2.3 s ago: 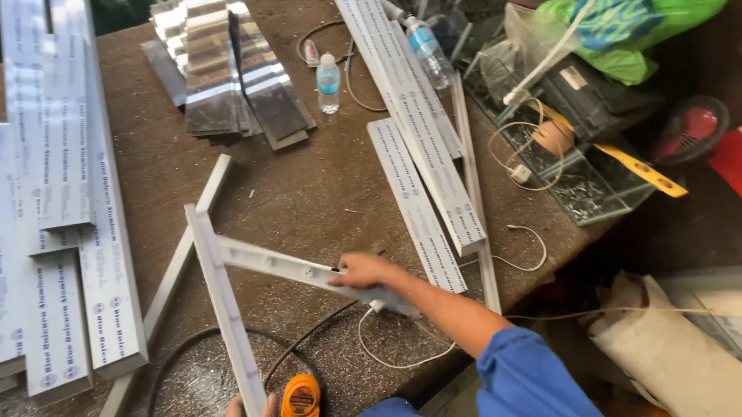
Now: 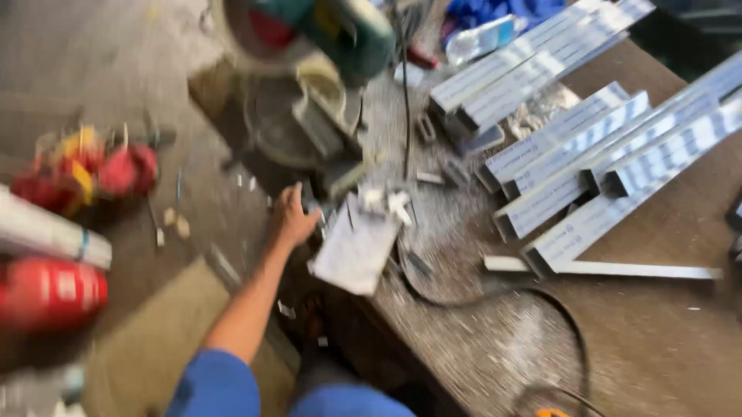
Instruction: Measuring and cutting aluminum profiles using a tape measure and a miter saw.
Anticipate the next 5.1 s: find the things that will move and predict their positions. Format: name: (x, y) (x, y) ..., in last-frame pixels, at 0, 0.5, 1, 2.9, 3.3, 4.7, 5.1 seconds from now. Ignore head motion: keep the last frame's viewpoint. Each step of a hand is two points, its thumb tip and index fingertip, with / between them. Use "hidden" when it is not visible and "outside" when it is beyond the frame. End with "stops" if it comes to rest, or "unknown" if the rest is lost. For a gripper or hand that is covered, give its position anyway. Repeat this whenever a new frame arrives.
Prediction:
green and beige miter saw: (307, 58) (307, 58) (307, 58) (291, 31) (288, 19) (291, 27) (291, 41)
short aluminum offcut: (319, 123) (334, 156) (411, 203) hidden hidden hidden hidden
small black marker: hidden outside (469, 337) hidden hidden hidden hidden
left hand: (321, 217)/(300, 191) (322, 147)/(304, 135) (380, 219)/(369, 202) (227, 101)/(255, 78) (239, 91)/(259, 77) (223, 81)/(252, 66) (227, 85)/(251, 71)

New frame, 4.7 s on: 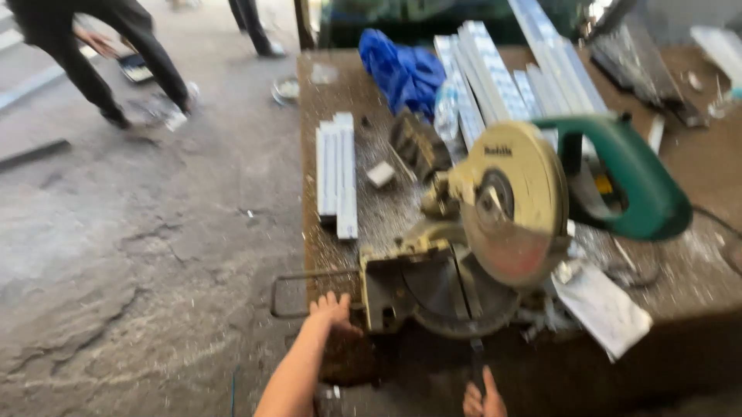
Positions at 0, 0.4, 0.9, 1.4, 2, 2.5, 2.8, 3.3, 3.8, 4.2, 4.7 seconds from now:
green and beige miter saw: (504, 220) (514, 232) (510, 238) (513, 242) (510, 233) (510, 238) (508, 238) (502, 244) (506, 243) (509, 242) (501, 242)
left hand: (363, 335)/(345, 294) (370, 334)/(348, 298) (373, 343)/(351, 293) (365, 340)/(351, 291) (367, 341)/(352, 294) (363, 347)/(351, 300) (362, 348)/(351, 301) (359, 351)/(351, 302) (363, 348)/(352, 302) (329, 330)/(326, 320) (322, 324)/(324, 321)
right hand: (486, 365)/(480, 397) (488, 360)/(477, 366) (411, 327)/(398, 336) (390, 338)/(382, 344) (391, 340)/(388, 343) (389, 353)/(414, 349) (391, 340)/(390, 339) (404, 352)/(402, 365) (410, 366)/(385, 360) (407, 372)/(388, 357) (409, 364)/(386, 359)

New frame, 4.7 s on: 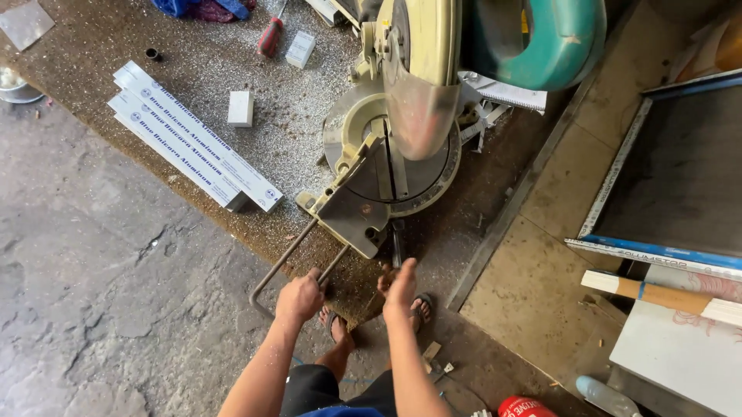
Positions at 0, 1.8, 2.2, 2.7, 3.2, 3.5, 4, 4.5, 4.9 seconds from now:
green and beige miter saw: (423, 104) (427, 86) (431, 84) (421, 85) (415, 84) (414, 90) (416, 78) (420, 78) (414, 72)
left hand: (324, 292)/(323, 287) (328, 281)/(323, 278) (316, 276)/(322, 281) (403, 271)/(396, 274) (409, 234)/(397, 253) (419, 239)/(410, 248) (418, 238)/(416, 251) (414, 244)/(407, 252) (414, 236)/(411, 260)

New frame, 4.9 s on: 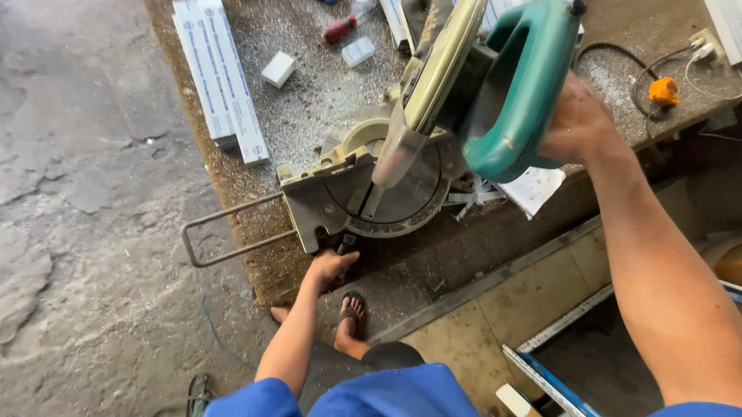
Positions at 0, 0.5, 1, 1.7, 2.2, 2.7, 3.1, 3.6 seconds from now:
green and beige miter saw: (429, 116) (430, 121) (428, 132) (424, 120) (415, 125) (415, 128) (417, 126) (428, 123)
left hand: (362, 255)/(348, 275) (361, 257)/(348, 265) (358, 258)/(346, 263) (348, 257)/(343, 257) (345, 258)/(342, 258) (344, 258)/(344, 261) (363, 247)/(353, 262) (349, 255)/(343, 256)
right hand: (503, 131)/(521, 88) (516, 134)/(532, 84) (503, 129)/(522, 104) (496, 142)/(509, 96) (491, 139)/(517, 74) (487, 153)/(519, 67) (496, 138)/(529, 76) (502, 139)/(521, 84)

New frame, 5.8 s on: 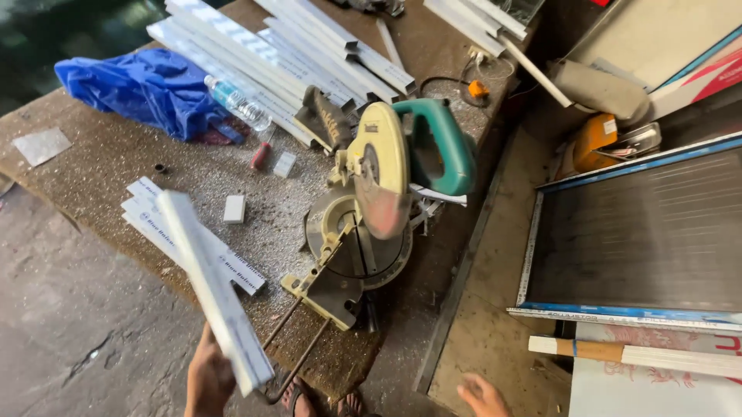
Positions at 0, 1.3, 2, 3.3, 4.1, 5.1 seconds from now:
green and beige miter saw: (380, 191) (386, 191) (377, 214) (376, 217) stops
aluminum tube with blue lettering: (216, 292) (297, 309) stops
left hand: (223, 346)/(229, 313) (314, 304)/(291, 314) (324, 292)/(308, 314) stops
right hand: (457, 383)/(461, 379) (451, 111)/(438, 93) (443, 174)/(424, 209) (437, 197)/(418, 225) (436, 196)/(417, 224) (437, 205)/(417, 232)

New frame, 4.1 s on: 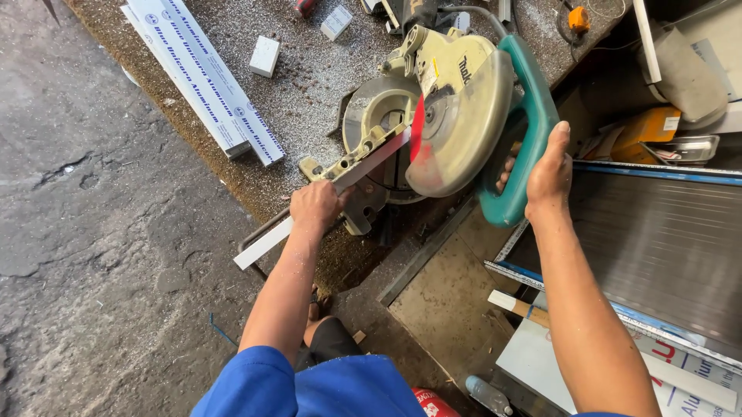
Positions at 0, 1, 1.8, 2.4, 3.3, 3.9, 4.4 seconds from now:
green and beige miter saw: (450, 125) (448, 127) (437, 131) (431, 140) (478, 98) (478, 98) (467, 84)
aluminum tube with blue lettering: (323, 197) (323, 198) (323, 197) (323, 198) (296, 265) (328, 263) (322, 196)
left hand: (349, 192)/(329, 210) (350, 193)/(330, 210) (351, 195)/(330, 210) (348, 192)/(328, 210) (306, 293)/(319, 274) (331, 273)/(321, 250) (346, 187)/(319, 197)
right hand: (561, 122)/(508, 150) (553, 134)/(504, 159) (527, 162)/(482, 178) (505, 183)/(465, 191) (322, 347)/(310, 292) (379, 257)/(362, 243) outside

